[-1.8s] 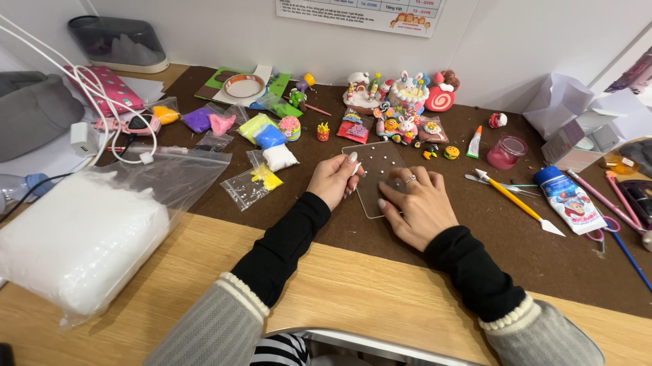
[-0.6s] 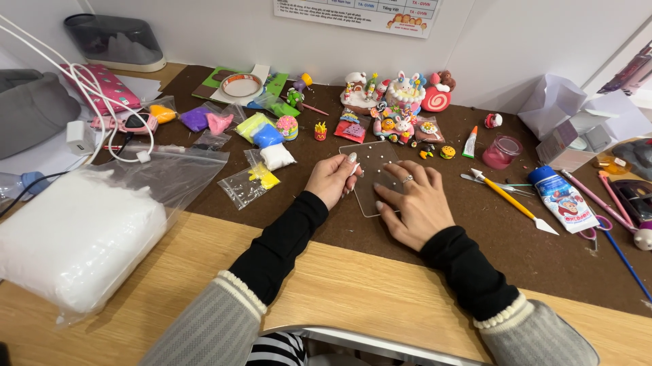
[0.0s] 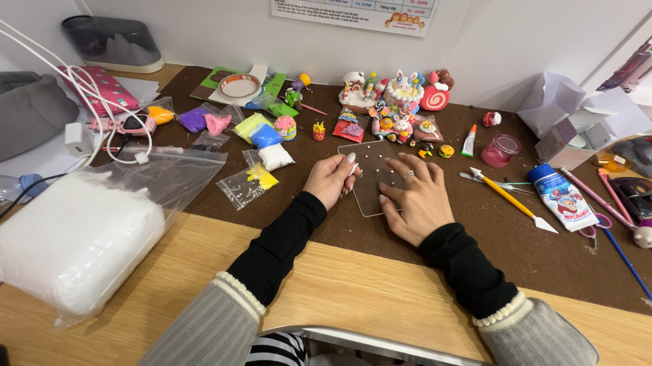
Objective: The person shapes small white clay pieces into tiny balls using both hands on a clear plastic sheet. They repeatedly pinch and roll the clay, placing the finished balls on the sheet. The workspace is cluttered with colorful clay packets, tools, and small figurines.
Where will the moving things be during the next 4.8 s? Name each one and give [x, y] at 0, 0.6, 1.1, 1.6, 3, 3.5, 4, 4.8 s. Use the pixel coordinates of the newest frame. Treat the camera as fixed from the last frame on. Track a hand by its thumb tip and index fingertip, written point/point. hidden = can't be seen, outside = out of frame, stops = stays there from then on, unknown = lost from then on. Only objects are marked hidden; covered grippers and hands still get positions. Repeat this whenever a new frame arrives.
small white clay lump: [354, 169] [354, 169] [353, 169] [358, 173] [365, 187] [365, 191] [365, 192] [364, 185]
left hand: [352, 158]/[360, 174] [354, 157]/[361, 174] [352, 158]/[360, 175] [358, 161]/[364, 179] [371, 171]/[373, 196] [372, 170]/[371, 197] [372, 180]/[373, 199] [366, 172]/[368, 192]
right hand: [382, 198]/[381, 190] [382, 203]/[375, 187] [384, 202]/[378, 189] [398, 186]/[391, 168] [382, 186]/[381, 184] [375, 195]/[378, 193] [375, 193]/[377, 193] [390, 193]/[388, 191]

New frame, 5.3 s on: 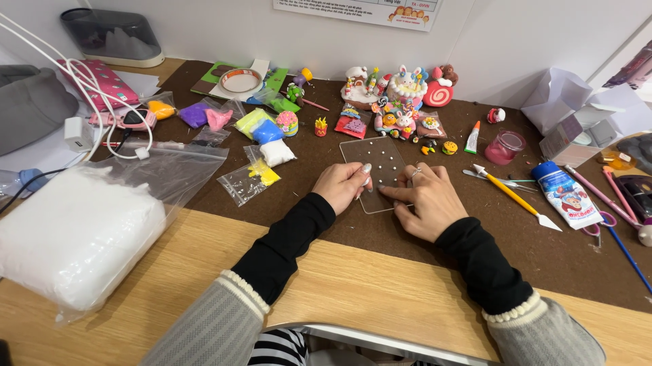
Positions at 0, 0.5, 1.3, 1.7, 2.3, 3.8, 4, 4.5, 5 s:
left hand: [368, 168]/[371, 188] [368, 169]/[371, 189] [369, 168]/[371, 188] [369, 168]/[371, 188] [368, 169]/[371, 189] [369, 169]/[371, 189] [369, 163]/[372, 190] [371, 169]/[370, 192] [373, 177]/[375, 174]
right hand: [398, 206]/[385, 194] [394, 206]/[381, 192] [395, 201]/[381, 186] [391, 206]/[379, 192] [395, 201]/[384, 190] [406, 196]/[388, 175] [392, 187]/[383, 171] [378, 189]/[378, 186] [380, 191]/[380, 189]

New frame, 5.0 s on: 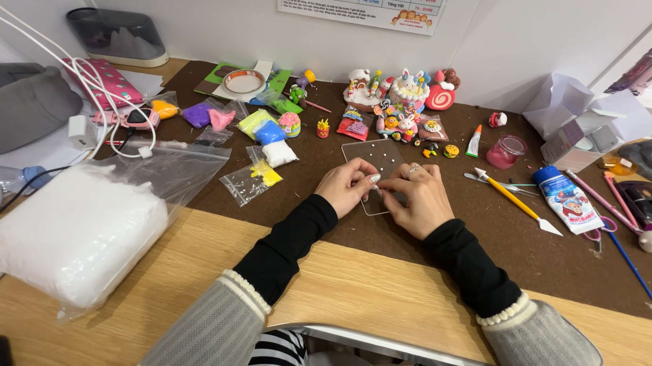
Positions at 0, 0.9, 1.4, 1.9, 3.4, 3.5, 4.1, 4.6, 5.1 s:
left hand: [375, 179]/[376, 176] [368, 170]/[374, 176] [366, 168]/[373, 176] [364, 168]/[372, 175] [365, 166]/[373, 176] [364, 166]/[373, 176] [365, 166]/[372, 176] [367, 168]/[374, 179] [370, 172]/[374, 186]
right hand: [381, 193]/[381, 191] [397, 186]/[393, 180] [402, 191]/[402, 188] [405, 181]/[411, 190] [403, 195]/[400, 189] [402, 192]/[404, 190] [397, 212]/[392, 203] [399, 216]/[398, 201] [401, 214]/[399, 202]

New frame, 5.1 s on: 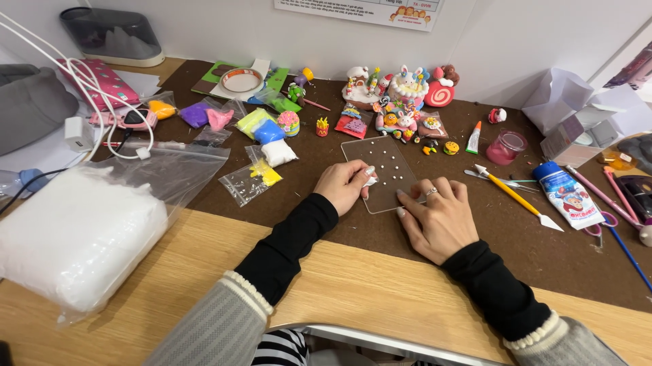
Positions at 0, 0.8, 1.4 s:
right hand: [401, 211]/[399, 199] [412, 209]/[408, 195] [420, 211]/[410, 191]

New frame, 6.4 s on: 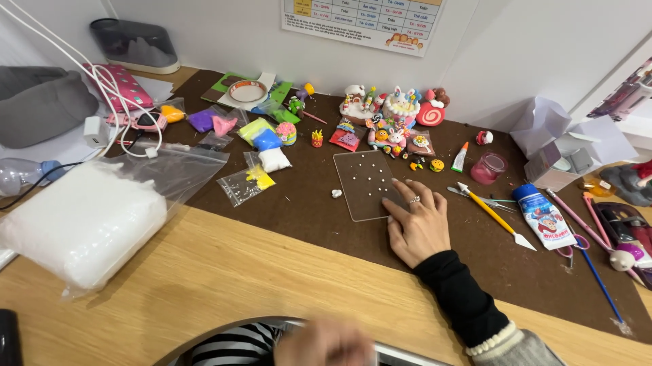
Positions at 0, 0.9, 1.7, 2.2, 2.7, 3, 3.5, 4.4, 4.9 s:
small white clay lump: [336, 193] [336, 193] [336, 193] [336, 193] [336, 193] [336, 193] [339, 196] [345, 161] [354, 173]
clear plastic sheet: [368, 186] [368, 186] [368, 186] [368, 186] [368, 186] [368, 186] [368, 186] [371, 183] [382, 182]
left hand: [364, 321]/[373, 327] [355, 180]/[360, 170] [351, 179]/[357, 169] [338, 179]/[337, 164] [332, 178]/[331, 160] [336, 180]/[329, 180] [342, 200]/[332, 197] [346, 159]/[343, 169] [359, 167]/[356, 179]
right hand: [395, 220]/[385, 204] [411, 198]/[401, 182] [375, 173]/[363, 157] [374, 175]/[364, 158] [389, 175]/[374, 152] [370, 186]/[360, 142] [396, 181]/[385, 138] [353, 209]/[386, 163] [378, 203]/[384, 162]

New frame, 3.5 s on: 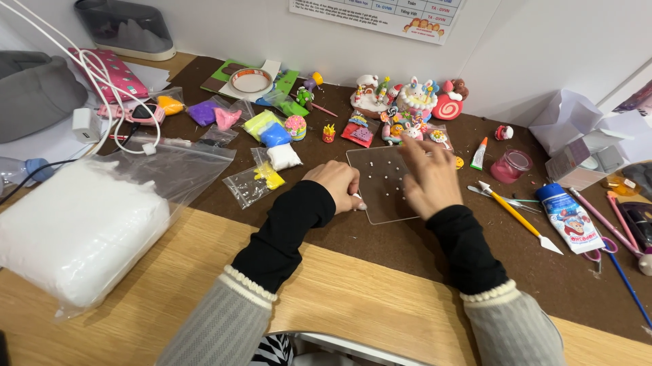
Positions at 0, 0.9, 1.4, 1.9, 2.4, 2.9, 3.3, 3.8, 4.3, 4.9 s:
small white clay lump: [358, 198] [364, 160] [375, 174] [389, 182] [395, 174] [391, 186] [391, 166] [401, 187] [397, 169] [402, 181]
clear plastic sheet: [383, 184] [389, 182] [401, 182] stops
left hand: [359, 202]/[348, 198] [363, 157]/[359, 168] [378, 166]/[374, 178] [392, 166]/[384, 180] [397, 164]/[393, 171] [395, 177]/[392, 180] [386, 160]/[388, 161] [405, 181]/[393, 187] [397, 162]/[392, 166] [409, 171]/[406, 185]
right hand: [416, 180]/[404, 134] [371, 211]/[406, 161] [398, 205]/[404, 160] [389, 182]/[388, 179] [397, 178]/[398, 169] [391, 185]/[395, 186] [400, 175]/[402, 169] [399, 184]/[400, 181] [404, 175]/[409, 168] [398, 182]/[407, 167]

